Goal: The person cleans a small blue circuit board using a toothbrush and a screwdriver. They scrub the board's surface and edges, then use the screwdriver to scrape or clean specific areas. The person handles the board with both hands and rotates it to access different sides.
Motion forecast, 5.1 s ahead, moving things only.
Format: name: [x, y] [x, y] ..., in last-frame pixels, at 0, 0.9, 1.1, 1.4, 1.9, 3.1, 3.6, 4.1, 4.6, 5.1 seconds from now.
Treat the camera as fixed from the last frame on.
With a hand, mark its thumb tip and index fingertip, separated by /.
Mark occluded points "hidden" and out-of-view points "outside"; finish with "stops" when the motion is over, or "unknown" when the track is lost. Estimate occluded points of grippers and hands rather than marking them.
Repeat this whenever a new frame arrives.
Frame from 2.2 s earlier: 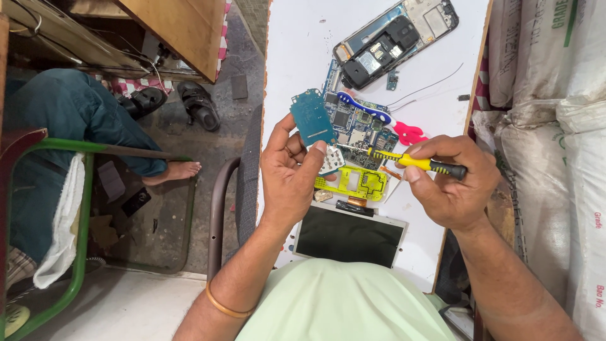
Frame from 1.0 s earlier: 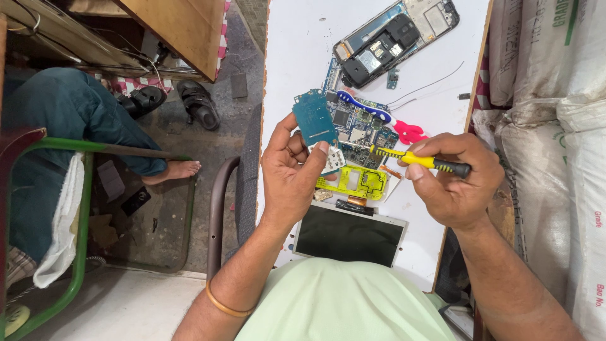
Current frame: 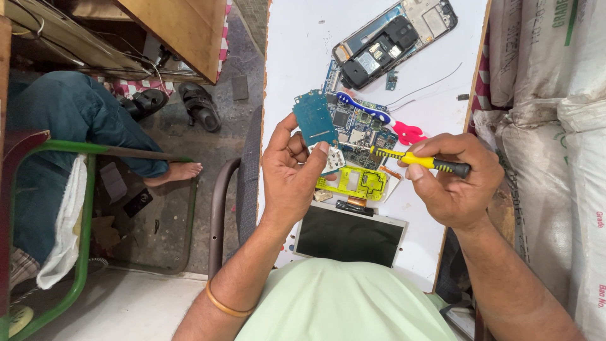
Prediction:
small blue circuit board with white keypad: [318, 131] [319, 131] [318, 131] [318, 132] [316, 133] [318, 132] [330, 138] [352, 149] [354, 159] [349, 152]
yellow and black screwdriver: [410, 159] [407, 160] [407, 160] [405, 160] [406, 161] [406, 157] [453, 142] [407, 195] [407, 209] [424, 173]
left hand: [323, 145]/[310, 110] [325, 147]/[311, 113] [325, 147]/[312, 114] [326, 148]/[312, 119] [324, 147]/[309, 120] [325, 146]/[312, 121] [335, 150]/[325, 119] [353, 167]/[347, 127] [353, 169]/[355, 133] [350, 165]/[349, 129]
right hand: [417, 165]/[425, 151] [413, 165]/[423, 151] [413, 165]/[422, 153] [410, 166]/[420, 152] [412, 166]/[421, 152] [411, 163]/[420, 149] [444, 133]/[448, 134] [390, 179]/[367, 158] [380, 184]/[370, 176] [384, 168]/[381, 158]

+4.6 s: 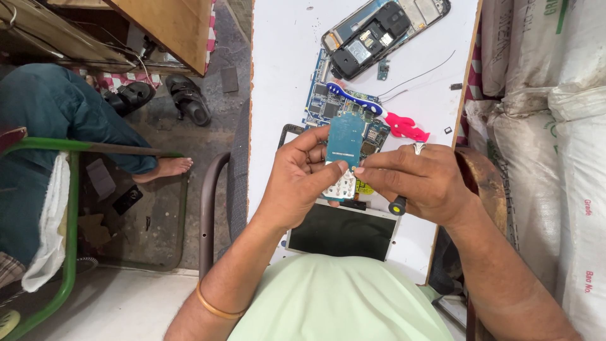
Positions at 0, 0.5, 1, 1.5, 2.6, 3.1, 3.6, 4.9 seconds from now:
yellow and black screwdriver: [397, 205] [414, 168] [407, 165] [410, 159] [412, 175] [405, 189] [415, 165] [416, 164]
right hand: [370, 179]/[359, 172] [373, 164]/[371, 154] [364, 172]/[362, 164] [375, 169]/[376, 155] [371, 168]/[368, 156] [365, 171]/[360, 161] [373, 170]/[377, 162] [375, 173]/[387, 166]

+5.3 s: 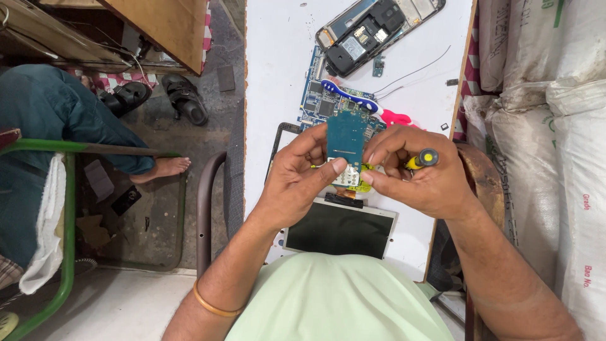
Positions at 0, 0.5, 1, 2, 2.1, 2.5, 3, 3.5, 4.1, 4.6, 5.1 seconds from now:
yellow and black screwdriver: [414, 164] [411, 170] [413, 159] [410, 160] [411, 156] [412, 154] [408, 154] [408, 154] [404, 156] [400, 154] [395, 157]
right hand: [369, 178]/[375, 164] [362, 181]/[370, 164] [372, 160]/[374, 145] [366, 167]/[374, 161] [367, 163]/[373, 157] [371, 160]/[376, 149] [366, 165]/[373, 152] [366, 159]/[373, 151] [363, 153]/[372, 144] [362, 149]/[371, 140] [357, 154]/[365, 146]

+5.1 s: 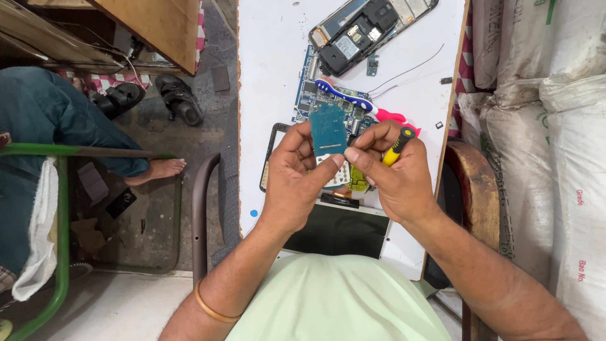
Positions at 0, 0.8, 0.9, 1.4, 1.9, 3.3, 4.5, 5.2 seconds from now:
left hand: [340, 158]/[330, 127] [338, 158]/[328, 125] [341, 158]/[330, 126] [346, 165]/[338, 123] [348, 167]/[340, 125] [346, 164]/[337, 122] [334, 158]/[324, 126] [331, 158]/[330, 132]
right hand: [352, 154]/[360, 145] [353, 157]/[354, 145] [355, 158]/[356, 147] [362, 155]/[365, 146] [359, 160]/[365, 152] [354, 158]/[362, 151] [350, 167]/[351, 152] [349, 169]/[353, 147]

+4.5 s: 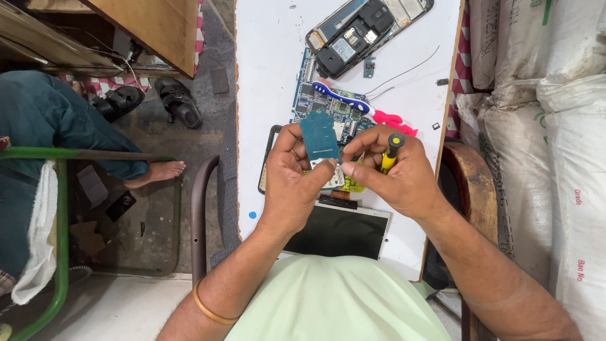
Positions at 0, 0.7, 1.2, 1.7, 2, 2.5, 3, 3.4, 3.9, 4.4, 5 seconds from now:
small blue circuit board with white keypad: [322, 149] [329, 149] [336, 149] [331, 147] [333, 148] [332, 149] [331, 150] [336, 149] [343, 148] [341, 149] [337, 148]
left hand: [332, 159]/[322, 128] [329, 159]/[328, 134] [338, 162]/[335, 127] [335, 160]/[311, 110] [339, 161]/[312, 107] [337, 160]/[312, 109] [336, 159]/[310, 108] [330, 152]/[315, 107] [321, 151]/[320, 109] [320, 150]/[316, 108] [318, 151]/[311, 110]
right hand: [348, 168]/[349, 153] [347, 170]/[350, 148] [357, 158]/[354, 148] [353, 161]/[349, 150] [353, 162]/[355, 159] [356, 156]/[354, 158] [357, 161]/[353, 162] [354, 168]/[355, 167] [360, 167]/[366, 167] [361, 168]/[364, 167] [361, 164]/[357, 162]

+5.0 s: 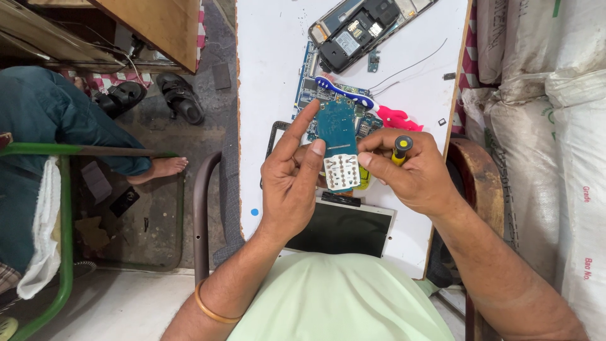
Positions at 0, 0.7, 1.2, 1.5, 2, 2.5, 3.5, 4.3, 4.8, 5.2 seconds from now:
small blue circuit board with white keypad: [339, 145] [344, 147] [338, 143] [336, 142] [345, 145] [345, 146] [350, 129] [356, 131] [359, 132] [354, 130]
yellow and black screwdriver: [398, 158] [397, 159] [399, 152] [395, 158] [398, 156] [396, 155] [408, 146] stops
left hand: [320, 148]/[312, 106] [338, 158]/[320, 107] [342, 162]/[314, 102] [339, 158]/[312, 103] [347, 164]/[322, 108] [348, 163]/[320, 107] [342, 157]/[333, 123] [345, 160]/[337, 126] [349, 161]/[342, 128] [344, 157]/[335, 124]
right hand: [363, 161]/[360, 158] [361, 163]/[364, 162] [366, 151]/[358, 159] [360, 162]/[354, 156] [363, 161]/[364, 159] [363, 158]/[365, 159] [370, 143]/[365, 146] [371, 152]/[370, 149] [372, 152]/[374, 152] [370, 155]/[368, 148]

